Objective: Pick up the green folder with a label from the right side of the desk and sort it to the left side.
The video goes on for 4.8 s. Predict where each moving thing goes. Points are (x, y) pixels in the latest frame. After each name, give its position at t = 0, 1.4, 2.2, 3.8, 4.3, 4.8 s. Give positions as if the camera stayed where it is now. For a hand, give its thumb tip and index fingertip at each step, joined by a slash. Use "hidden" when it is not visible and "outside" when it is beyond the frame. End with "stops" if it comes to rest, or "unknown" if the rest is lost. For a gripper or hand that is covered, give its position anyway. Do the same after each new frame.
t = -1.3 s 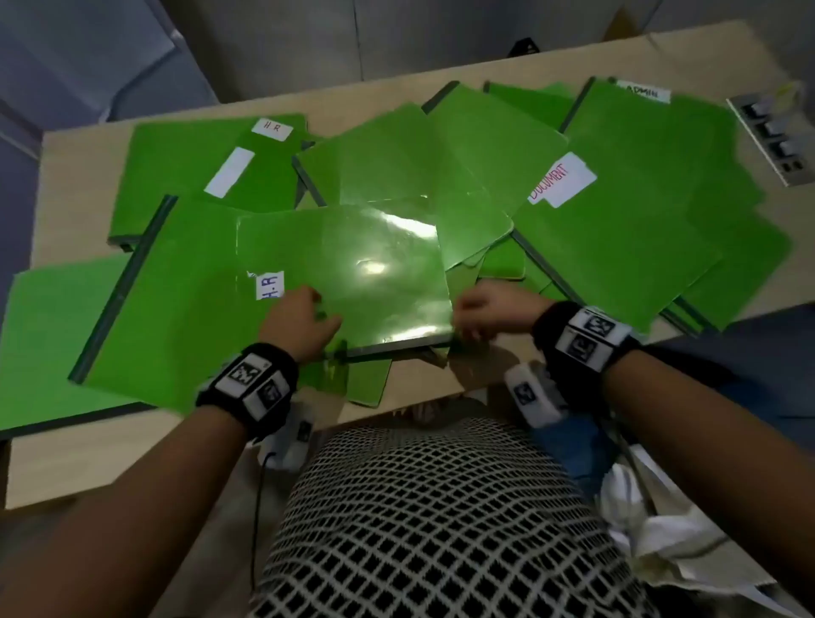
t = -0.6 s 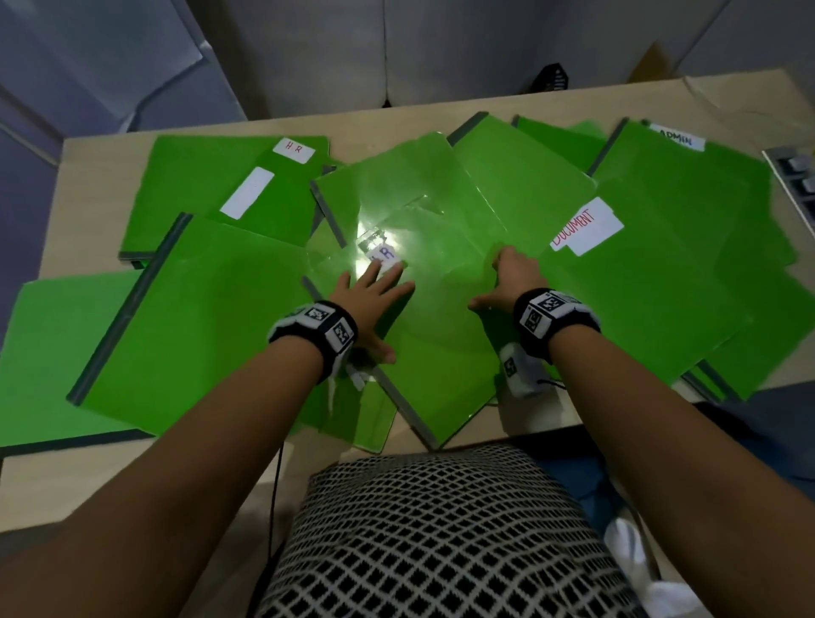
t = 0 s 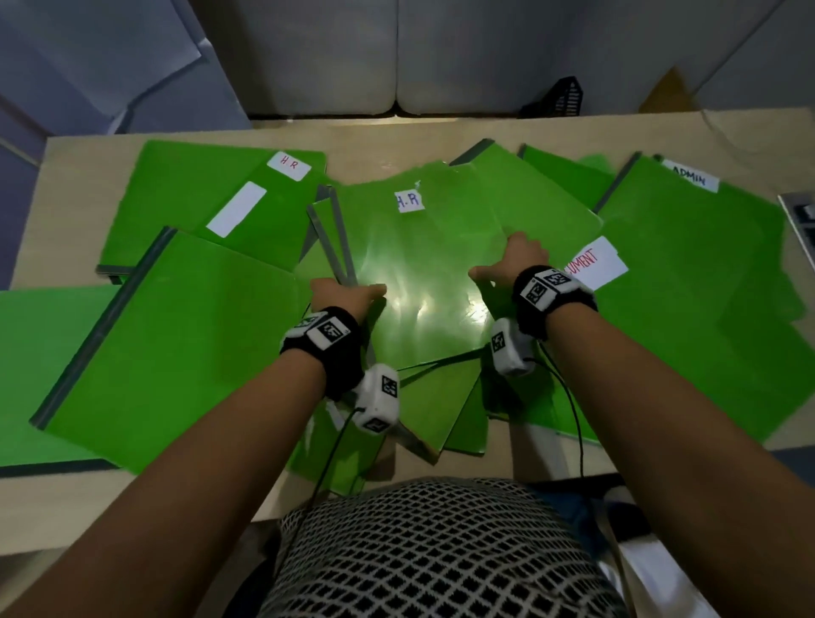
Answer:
green folder with blue H.R label: (418, 274) (431, 302) (456, 277) (395, 280) (376, 233) (459, 141)
green folder labelled DOCUMENT: (643, 325) (618, 340) (642, 265) hidden (516, 248) (523, 303)
left hand: (388, 283)/(351, 291) (364, 294)/(344, 281) (396, 262)/(382, 255) (336, 274)/(318, 266) (304, 213)/(297, 201) (368, 104)/(362, 102)
right hand: (468, 271)/(513, 245) (640, 330)/(709, 313) (681, 334)/(677, 296) unknown

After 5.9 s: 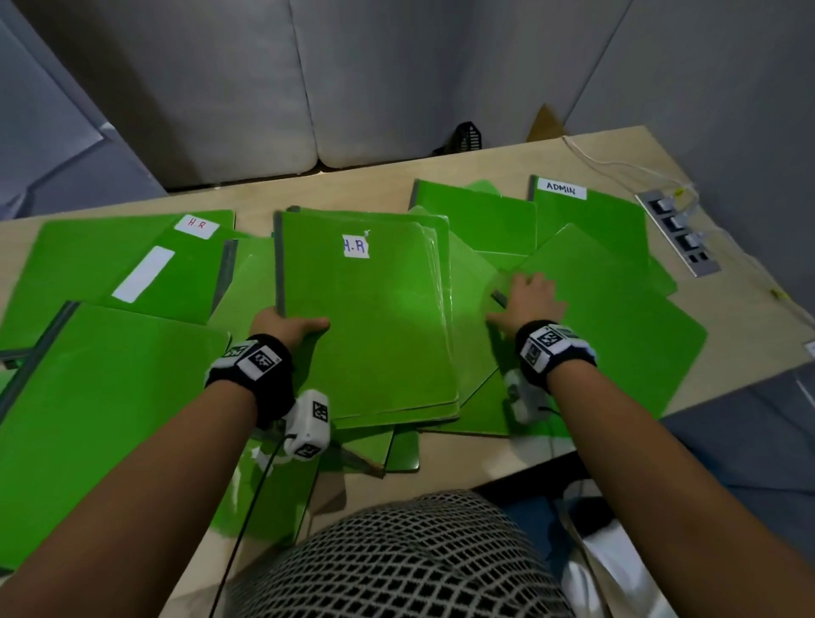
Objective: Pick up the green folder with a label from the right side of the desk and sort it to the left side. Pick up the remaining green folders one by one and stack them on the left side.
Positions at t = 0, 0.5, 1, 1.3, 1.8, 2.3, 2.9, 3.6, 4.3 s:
green folder with blue H.R label: (367, 316) (342, 330) (323, 310) (266, 309) (262, 333) (242, 335) (268, 329) (320, 326) hidden
plain green folder with grey spine: (601, 325) (586, 329) (570, 330) (465, 329) (415, 346) (345, 332) (368, 301) (423, 197) (384, 362)
left hand: (328, 320)/(283, 325) (300, 336)/(251, 341) (280, 323)/(238, 321) (222, 318)/(168, 319) (229, 340)/(173, 345) (236, 340)/(177, 344) (265, 332)/(213, 334) (285, 326)/(248, 323) (344, 344)/(309, 336)
right hand: (485, 317)/(516, 292) (529, 319)/(536, 321) (497, 321)/(503, 310) (389, 258)/(399, 271) (448, 328)/(513, 300) (413, 311)/(463, 292) (434, 267)/(461, 263) (500, 131)/(517, 128) (438, 304)/(468, 312)

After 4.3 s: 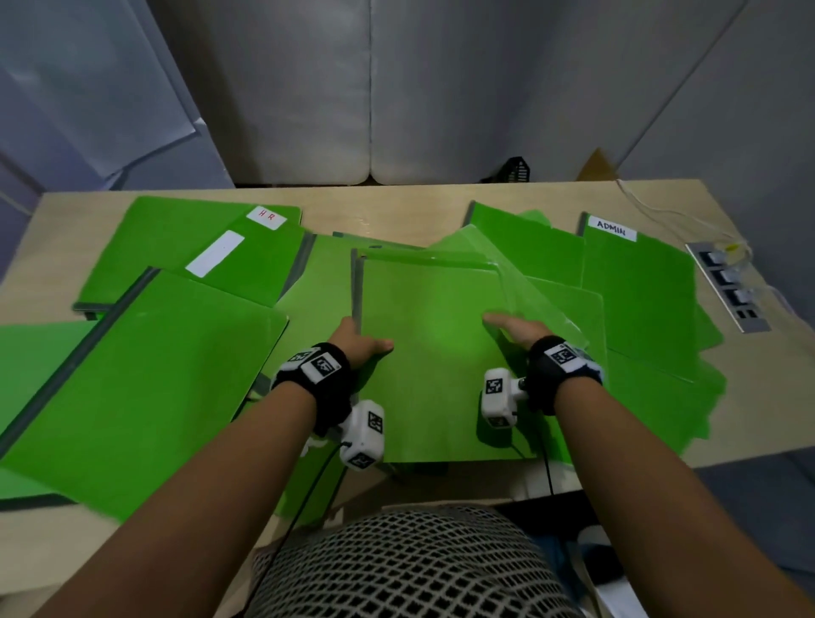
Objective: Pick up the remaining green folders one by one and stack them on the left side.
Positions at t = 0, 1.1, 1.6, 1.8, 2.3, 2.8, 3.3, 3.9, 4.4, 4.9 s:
plain green folder with grey spine: (439, 359) (476, 342) (469, 341) (464, 348) (457, 338) (461, 350) (469, 350) (411, 354) (396, 355) (385, 331)
pale green folder with grey spine: (522, 293) (522, 293) (522, 293) (522, 293) (522, 293) (522, 293) (522, 293) (522, 293) (506, 313) (549, 330)
olive green folder with grey spine: hidden (369, 348) (368, 334) (370, 328) (343, 340) (348, 335) (374, 329) hidden hidden hidden
left hand: (391, 343)/(356, 331) (369, 347)/(319, 334) (368, 339)/(344, 333) (365, 338)/(350, 341) (304, 280)/(293, 279) (349, 300)/(305, 291) (398, 283)/(364, 301) (374, 324)/(336, 329) (351, 320)/(313, 327) (345, 297)/(309, 299)
right hand: (484, 319)/(509, 332) (518, 303)/(553, 312) (514, 305)/(554, 310) (510, 316)/(550, 322) (500, 302)/(539, 306) (504, 316)/(527, 328) (516, 327)/(540, 338) (480, 331)/(500, 322) (510, 313)/(553, 302) (582, 357)/(607, 370)

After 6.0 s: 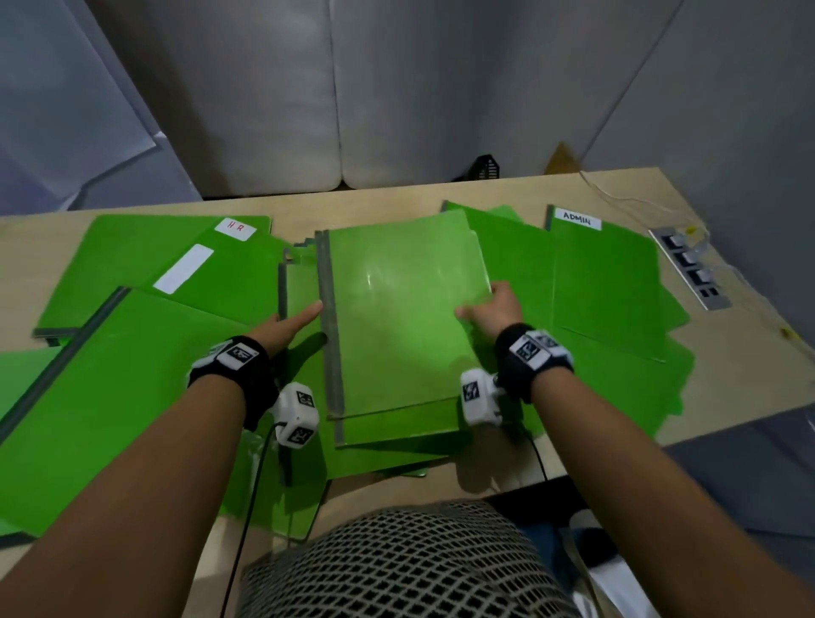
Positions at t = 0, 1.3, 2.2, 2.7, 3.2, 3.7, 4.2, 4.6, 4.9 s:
pale green folder with grey spine: (407, 316) (404, 302) (376, 317) (375, 329) (357, 336) hidden hidden hidden hidden
glossy green folder with grey spine: (516, 261) (567, 275) (548, 298) (548, 289) (477, 310) (387, 337) (385, 342) (384, 345) (376, 345)
green folder labelled ADMIN: (607, 283) hidden (598, 266) (601, 260) hidden hidden hidden hidden hidden
green folder with black H.R label: hidden hidden hidden hidden hidden (576, 353) (566, 352) (555, 346) (516, 338)
left hand: (328, 298)/(283, 318) (363, 292)/(337, 305) (339, 301)/(303, 312) (336, 314)/(298, 324) (339, 308)/(301, 330) (343, 325)/(292, 328) (341, 333)/(294, 337) stops
right hand: (457, 314)/(483, 292) (605, 301)/(630, 310) (561, 335)/(604, 347) (599, 319)/(603, 328) (533, 324)/(551, 298) (448, 338)/(458, 317) (486, 378)/(502, 328) (475, 320)/(493, 320) (446, 300)/(468, 305)

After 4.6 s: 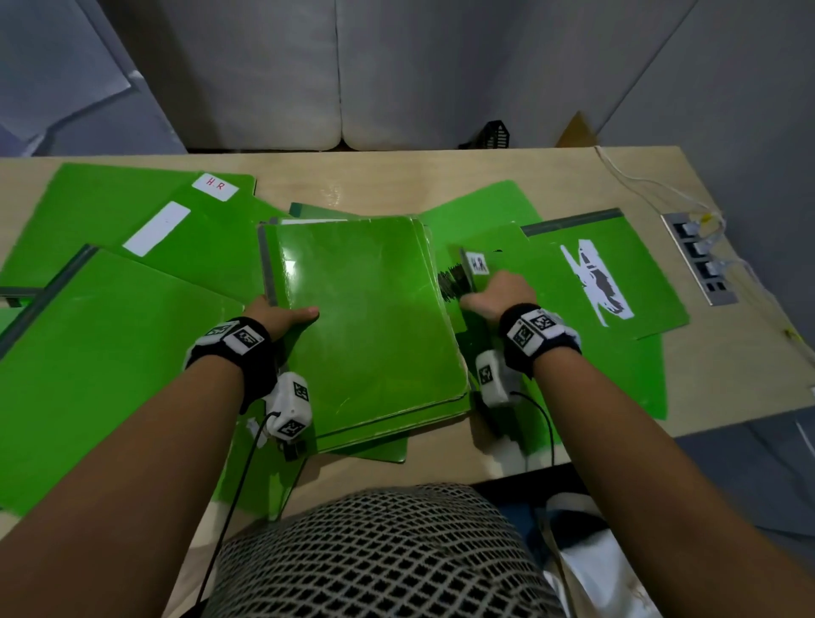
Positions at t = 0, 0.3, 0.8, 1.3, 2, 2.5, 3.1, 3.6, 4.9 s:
glossy green folder with grey spine: (367, 325) (358, 326) (354, 326) (365, 323) (341, 327) hidden hidden hidden hidden
green folder with black H.R label: (548, 338) (507, 326) (503, 342) (513, 283) (482, 216) (362, 327) (363, 328) (362, 331) (369, 286)
green folder with torn white label: (601, 280) (601, 280) (601, 280) (601, 280) (601, 280) (601, 280) (580, 288) (559, 259) (532, 271)
left hand: (320, 310)/(271, 310) (318, 310)/(269, 308) (316, 311)/(269, 307) (317, 311)/(267, 308) (304, 268)/(280, 304) (325, 294)/(287, 321) (312, 303)/(276, 320) (315, 300)/(275, 320) (324, 248)/(292, 245)
right hand: (466, 303)/(485, 305) (437, 280)/(460, 286) (517, 328)/(580, 302) (552, 255)/(590, 265) (531, 207)/(566, 225) (415, 336)/(445, 314) (503, 323)/(533, 330) (571, 309)/(560, 297) (589, 321)/(602, 324)

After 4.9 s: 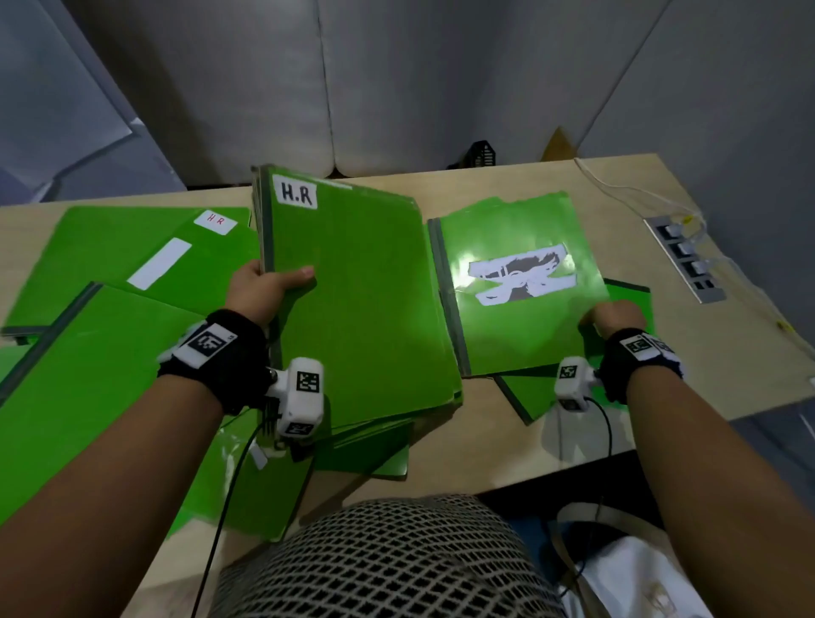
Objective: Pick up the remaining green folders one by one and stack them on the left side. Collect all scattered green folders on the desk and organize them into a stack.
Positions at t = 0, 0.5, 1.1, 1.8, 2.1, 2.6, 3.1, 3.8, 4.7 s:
green folder with black H.R label: (359, 303) (272, 247) (144, 328) (143, 356) (178, 357) (231, 348) (198, 363) hidden hidden
green folder with torn white label: (520, 280) (510, 228) (325, 325) (243, 340) (295, 328) (471, 157) (320, 305) (207, 396) (260, 310)
green folder with label scraps and tape: (261, 484) (261, 484) (261, 484) (234, 498) (308, 484) (415, 348) (283, 435) hidden hidden
left hand: (316, 270)/(286, 269) (222, 221)/(210, 213) (81, 296)/(68, 300) (88, 317)/(65, 321) (121, 318)/(107, 329) (163, 311)/(136, 308) (205, 340)/(191, 349) (225, 355)/(201, 362) (259, 310)/(223, 250)
right hand: (581, 326)/(594, 328) (553, 252)/(571, 282) (384, 346)/(415, 362) (320, 384)/(340, 383) (380, 359)/(391, 355) (522, 218)/(546, 207) (398, 344)/(432, 328) (337, 407)/(374, 375) (360, 303)/(395, 277)

